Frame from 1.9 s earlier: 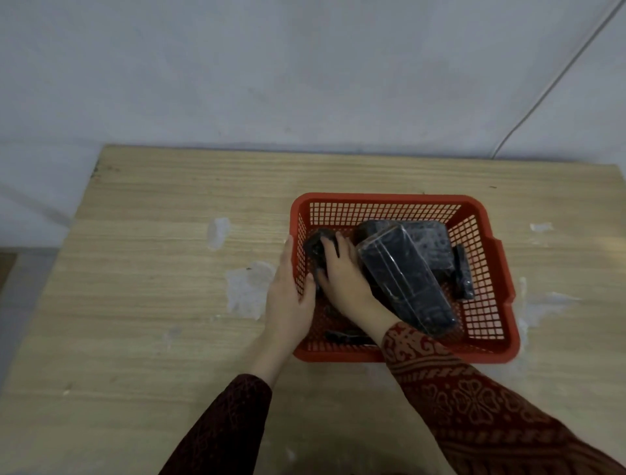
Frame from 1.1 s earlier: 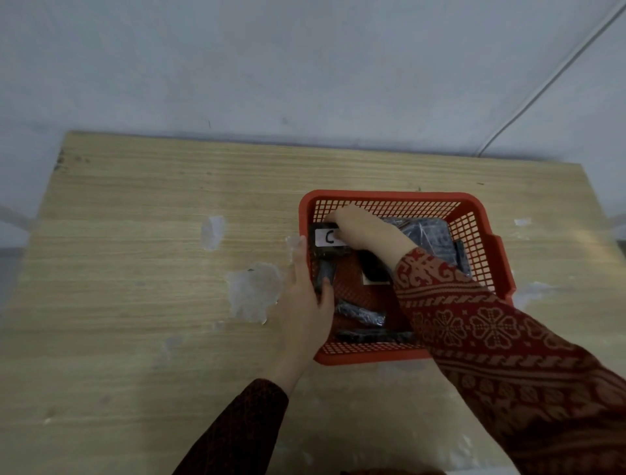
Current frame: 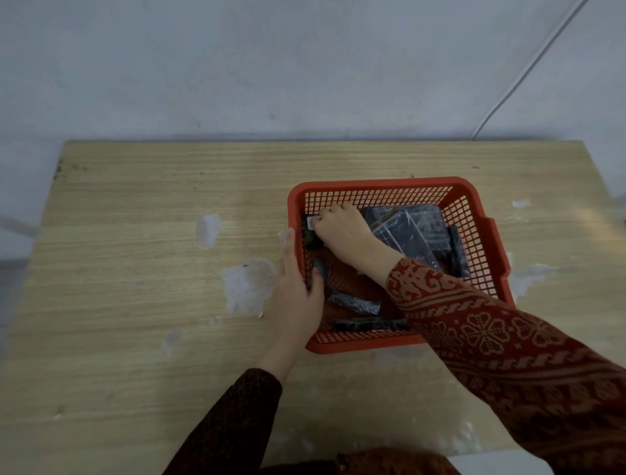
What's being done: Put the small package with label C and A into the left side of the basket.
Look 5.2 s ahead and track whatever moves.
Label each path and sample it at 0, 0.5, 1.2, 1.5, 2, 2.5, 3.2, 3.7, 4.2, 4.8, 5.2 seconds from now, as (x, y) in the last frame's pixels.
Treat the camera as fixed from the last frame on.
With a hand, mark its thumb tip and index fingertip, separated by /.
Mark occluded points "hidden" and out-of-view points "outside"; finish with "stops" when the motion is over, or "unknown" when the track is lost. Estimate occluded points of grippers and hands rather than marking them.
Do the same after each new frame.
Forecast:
small short package labeled A: (321, 266) (320, 275) (325, 259) (320, 265) (323, 260) (320, 252) stops
small slim package labeled A: (354, 303) (354, 303) (354, 303) (354, 303) (354, 303) (354, 303) (341, 288) (332, 284) (328, 275) stops
left hand: (315, 267)/(288, 229) (308, 262)/(287, 229) (306, 275)/(300, 248) (306, 275)/(304, 251) (306, 274)/(304, 252) (306, 274)/(304, 253) (305, 275)/(306, 257) (305, 275)/(305, 256) (305, 275)/(307, 257) (305, 275)/(306, 257) (307, 277)/(299, 254)
right hand: (321, 228)/(318, 221) (328, 269)/(310, 259) (333, 262)/(335, 250) (323, 271)/(329, 266) (330, 266)/(328, 249) (340, 290)/(337, 267) (347, 281)/(336, 279) (330, 288)/(335, 275) (341, 273)/(335, 261) (347, 267)/(341, 262) (339, 282)/(333, 266)

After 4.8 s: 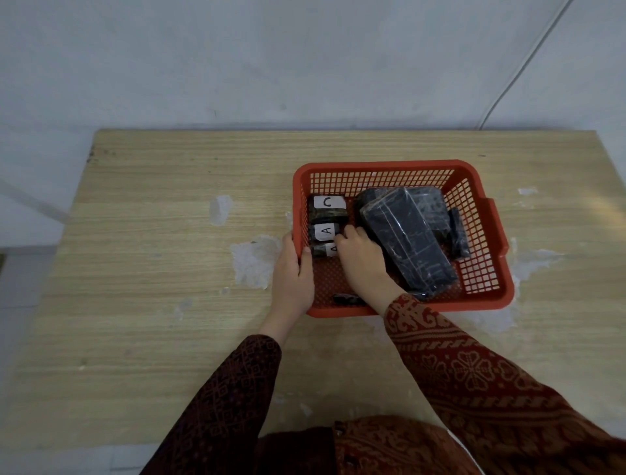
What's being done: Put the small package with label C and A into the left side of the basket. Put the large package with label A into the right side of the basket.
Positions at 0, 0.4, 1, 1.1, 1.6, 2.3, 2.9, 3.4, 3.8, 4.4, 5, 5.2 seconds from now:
large wide black package labeled A: (425, 209) (425, 209) (425, 209) (425, 209) (425, 209) (425, 209) (425, 209) (425, 209) (404, 216) (409, 204) (403, 206) (399, 205)
thin stick package labeled B: (350, 299) (350, 299) (350, 299) (350, 299) (500, 293) (535, 297) stops
long black package labeled A: (409, 241) (409, 241) (410, 236) (409, 236) (524, 230) (580, 277) (567, 269) stops
left hand: (306, 246)/(308, 231) (308, 248)/(301, 228) (400, 226)/(389, 189) (394, 224)/(390, 190) (491, 198)/(483, 175) (549, 254)/(540, 232) (531, 267)/(517, 233) (503, 280)/(502, 257) (392, 246)/(375, 221) (376, 203)/(366, 188) (396, 221)/(365, 175) (394, 221)/(361, 177)
right hand: (348, 243)/(343, 241) (339, 256)/(334, 242) (407, 279)/(439, 249) (412, 277)/(435, 253) (568, 240)/(576, 229) (612, 283)/(613, 288) (611, 312)/(621, 294) (542, 272)/(539, 257) (440, 251)/(446, 217) (446, 209)/(457, 179) (424, 222)/(438, 182) (422, 222)/(435, 181)

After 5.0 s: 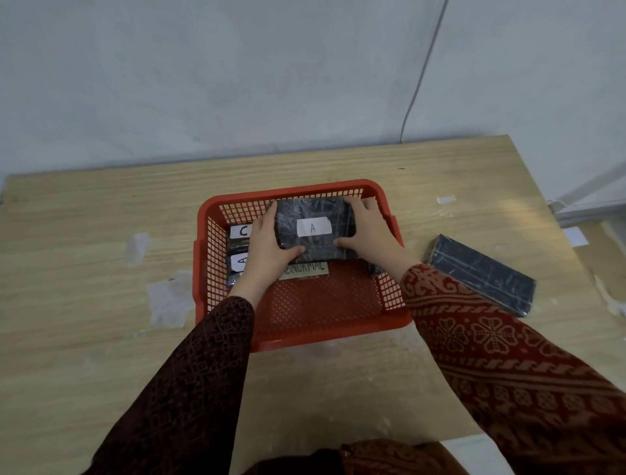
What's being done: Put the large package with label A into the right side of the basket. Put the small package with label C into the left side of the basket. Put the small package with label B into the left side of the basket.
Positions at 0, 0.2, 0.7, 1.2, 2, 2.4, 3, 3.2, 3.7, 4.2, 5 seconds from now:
small flat package labeled C: (374, 268) (374, 268) (371, 258) (367, 247) (298, 271) (260, 305) (250, 310) (251, 308) (248, 299) (264, 298) (264, 298)
thin stick package labeled B: (456, 306) (456, 306) (456, 306) (456, 306) (456, 306) (456, 306) (456, 306) (456, 306) (456, 306) (456, 306) (486, 303)
left hand: (305, 246)/(273, 202) (306, 245)/(272, 203) (305, 244)/(272, 205) (265, 277)/(255, 253) (223, 302)/(221, 282) (221, 301)/(221, 282) (220, 301)/(223, 283) (220, 301)/(223, 283) (220, 301)/(224, 287) (291, 284)/(290, 263) (453, 297)/(461, 286)
right hand: (334, 243)/(346, 202) (334, 243)/(344, 201) (360, 266)/(359, 217) (374, 269)/(365, 221) (315, 262)/(310, 264) (265, 298)/(262, 282) (255, 332)/(239, 294) (263, 318)/(235, 290) (260, 304)/(240, 281) (408, 314)/(401, 302) (519, 314)/(510, 306)

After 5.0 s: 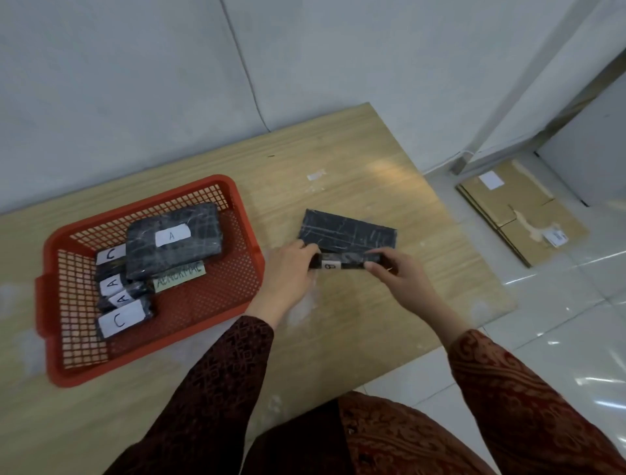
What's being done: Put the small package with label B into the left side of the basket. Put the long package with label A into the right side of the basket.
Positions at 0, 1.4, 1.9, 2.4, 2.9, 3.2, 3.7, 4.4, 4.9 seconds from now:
thin stick package labeled B: (344, 261) (153, 332) (144, 335) stops
long black package labeled A: (347, 235) (347, 235) (347, 235) (352, 239) (351, 230) (296, 190) (175, 264) (206, 283) (207, 281)
left hand: (312, 264)/(319, 251) (131, 345)/(124, 334) (139, 304)/(139, 299) (323, 236)/(315, 205) (321, 223)/(307, 208) (238, 183)/(221, 170) (103, 285)/(93, 277) (173, 295)/(151, 287) (177, 295)/(143, 280)
right hand: (365, 264)/(362, 259) (191, 324)/(195, 311) (180, 307)/(181, 295) (368, 269)/(391, 236) (376, 254)/(388, 221) (331, 203)/(339, 182) (197, 244)/(213, 235) (227, 291)/(231, 264) (215, 292)/(230, 256)

